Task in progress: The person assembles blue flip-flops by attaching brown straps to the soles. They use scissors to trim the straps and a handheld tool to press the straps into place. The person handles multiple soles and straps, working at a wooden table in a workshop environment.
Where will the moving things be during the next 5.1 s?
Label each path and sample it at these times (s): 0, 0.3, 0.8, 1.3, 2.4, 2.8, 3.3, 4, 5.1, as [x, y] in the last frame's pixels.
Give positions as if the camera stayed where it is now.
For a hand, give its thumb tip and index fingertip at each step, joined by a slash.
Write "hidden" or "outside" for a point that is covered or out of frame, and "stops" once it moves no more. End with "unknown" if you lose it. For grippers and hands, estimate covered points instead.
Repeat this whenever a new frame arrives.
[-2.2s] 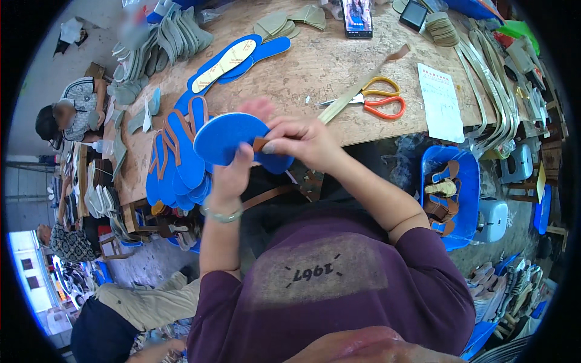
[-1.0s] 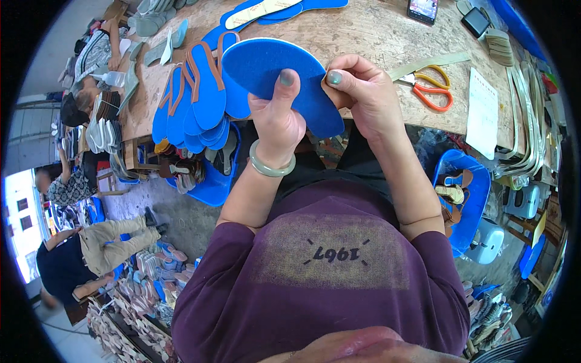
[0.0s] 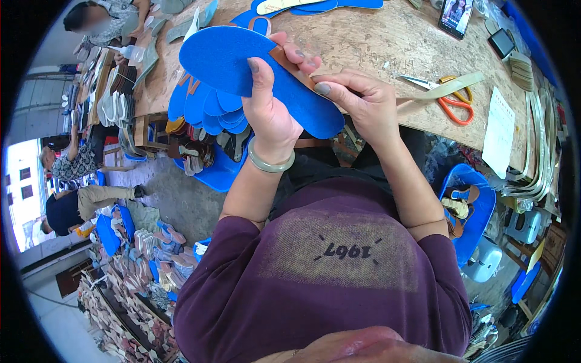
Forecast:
blue insole: [259, 77] [260, 81] [252, 81] [323, 58] [335, 83] [329, 80] [327, 81] [323, 87] [308, 80]
brown strap with beige backing: [399, 98] [396, 101] [340, 100] [369, 61] [358, 61] [352, 81] [358, 85] [342, 86] [344, 92]
left hand: [244, 61]/[277, 36] [248, 63]/[276, 38] [255, 63]/[275, 51] [344, 91]/[338, 62] [317, 31]/[332, 27] [312, 32]/[331, 35] [314, 30]/[327, 37] [325, 60]/[332, 55] [323, 72]/[327, 63]
right hand: [321, 88]/[318, 82] [317, 91]/[314, 87] [338, 100]/[333, 93] [370, 65]/[374, 58] [364, 70]/[360, 61] [350, 81]/[346, 71] [352, 78]/[348, 68] [343, 82]/[337, 77] [350, 95]/[347, 89]

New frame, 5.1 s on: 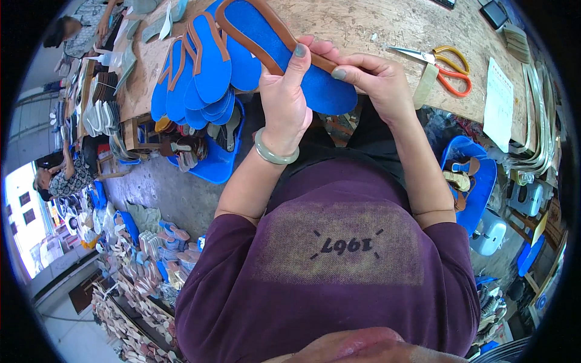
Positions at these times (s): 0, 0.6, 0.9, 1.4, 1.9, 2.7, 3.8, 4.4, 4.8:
blue insole: [289, 59] [311, 38] [317, 14] [291, 23] [301, 33] [291, 33] [240, 41] [233, 26] [233, 26]
brown strap with beige backing: [329, 67] [348, 69] [367, 24] [371, 24] [366, 23] [353, 26] stops
orange and yellow scissors: [436, 64] [436, 64] [436, 64] [437, 67] [392, 105] [442, 72] [473, 67] stops
left hand: [304, 48]/[308, 39] [320, 68]/[327, 60] [304, 37]/[303, 25] [299, 21]/[309, 22] [316, 41]/[305, 25] [307, 35]/[315, 32] [249, 59]/[231, 29] [290, 11]/outside [290, 14]/outside
right hand: [337, 71]/[333, 64] [361, 50]/[347, 40] [442, 10]/outside [459, 80]/[446, 51] [395, 136]/[372, 91] [441, 88]/[437, 66] outside outside outside

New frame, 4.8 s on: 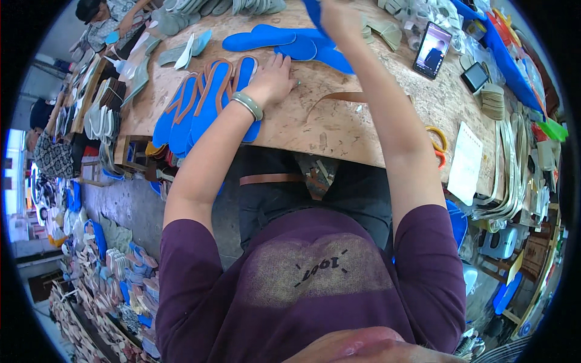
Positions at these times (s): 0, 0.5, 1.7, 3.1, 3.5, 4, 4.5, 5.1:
blue insole: [296, 50] [288, 107] [316, 107] [343, 108] [336, 107] [314, 98] [304, 104] [315, 110]
brown strap with beige backing: [343, 96] [343, 96] [341, 104] [359, 114] [354, 124] [339, 114] [328, 115] [343, 122]
left hand: [294, 77]/[287, 52] [289, 91]/[305, 80] [317, 93]/[318, 74] [334, 104]/[330, 97] [330, 128]/[327, 95] [317, 90]/[338, 74] [308, 96]/[327, 83] [313, 90]/[335, 80]
right hand: [327, 10]/[328, 7] [312, 56]/[304, 42] [349, 96]/[346, 88] [364, 105]/[359, 105] [357, 107]/[354, 111] [348, 109]/[341, 100] [338, 126]/[334, 116] [345, 122]/[340, 115]

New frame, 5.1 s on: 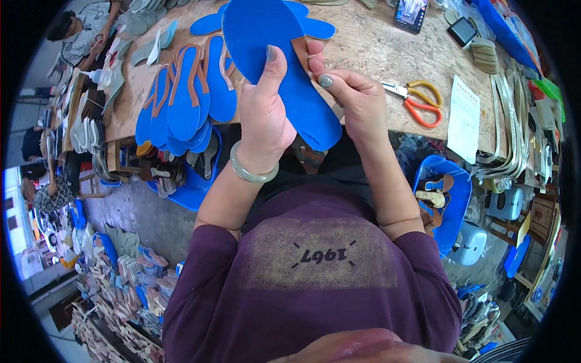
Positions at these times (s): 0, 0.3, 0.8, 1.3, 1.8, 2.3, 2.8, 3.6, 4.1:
blue insole: [283, 73] [282, 72] [290, 76] [266, 81] [268, 74] [325, 44] [343, 26] [220, 70] [223, 74]
brown strap with beige backing: [318, 82] [315, 80] [310, 65] [302, 99] [291, 76] [344, 53] [360, 49] [292, 95] [272, 88]
left hand: [272, 49]/[298, 36] [277, 50]/[298, 37] [313, 69]/[305, 46] [277, 67]/[284, 60] [285, 61]/[288, 50] [325, 85]/[322, 86] [317, 137]/[316, 128] [264, 86]/[283, 69] [261, 93]/[283, 79]
right hand: [319, 80]/[312, 74] [316, 81]/[309, 78] [312, 87]/[308, 83] [320, 112]/[317, 99] [316, 110]/[314, 97] [346, 65]/[344, 64] [360, 63]/[360, 59] [327, 112]/[324, 101] [318, 124]/[316, 114]

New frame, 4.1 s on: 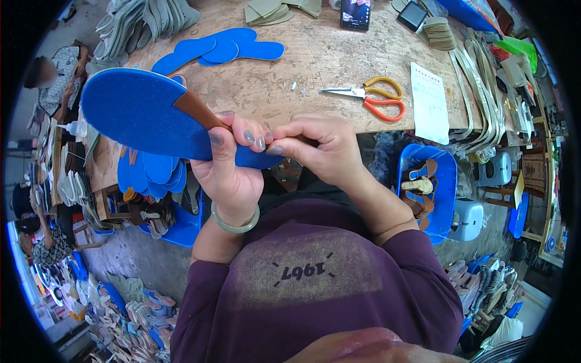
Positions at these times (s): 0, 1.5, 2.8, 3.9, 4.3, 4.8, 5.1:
blue insole: [177, 123] [291, 138] [273, 127] [253, 113] [265, 119] [240, 123] [260, 185]
brown strap with beige backing: [222, 125] [299, 86] [261, 89] [254, 87] [264, 91] [248, 102] [276, 172]
orange and yellow scissors: [367, 95] [367, 95] [367, 95] [367, 95] [367, 95] [364, 99] [353, 164]
left hand: [210, 135]/[229, 116] [304, 100]/[316, 104] [256, 73]/[257, 68] [279, 112]/[287, 109] [280, 116]/[287, 110] [275, 129]/[275, 121] [275, 151]/[267, 141]
right hand: [274, 148]/[271, 139] [322, 84]/[321, 70] [291, 116]/[290, 110] [293, 120]/[289, 114] [336, 97]/[328, 80] [388, 100]/[374, 78] [370, 209]/[342, 137]

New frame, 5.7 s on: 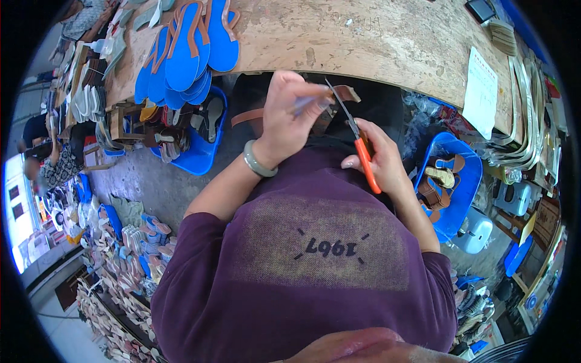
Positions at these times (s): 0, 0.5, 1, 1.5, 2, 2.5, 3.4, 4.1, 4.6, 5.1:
blue insole: [307, 104] [289, 71] [306, 48] [225, 40] [208, 41] stops
brown strap with beige backing: [334, 93] [292, 48] [312, 25] [237, 21] [226, 34] stops
orange and yellow scissors: [358, 138] [413, 50] [408, 46] stops
left hand: [323, 101]/[322, 88] [310, 77]/[320, 74] [295, 49]/[332, 43] [211, 42]/[216, 38] [311, 50]/[313, 32] [341, 55]/[341, 40] [339, 57]/[342, 42] [342, 55]/[343, 42] [341, 57]/[344, 42] [348, 53]/[349, 38]
right hand: [339, 165]/[355, 122] [418, 60]/[417, 52] [338, 59]/[325, 64] [395, 4]/outside outside [526, 53]/[525, 53] outside [517, 45]/[519, 44] unknown

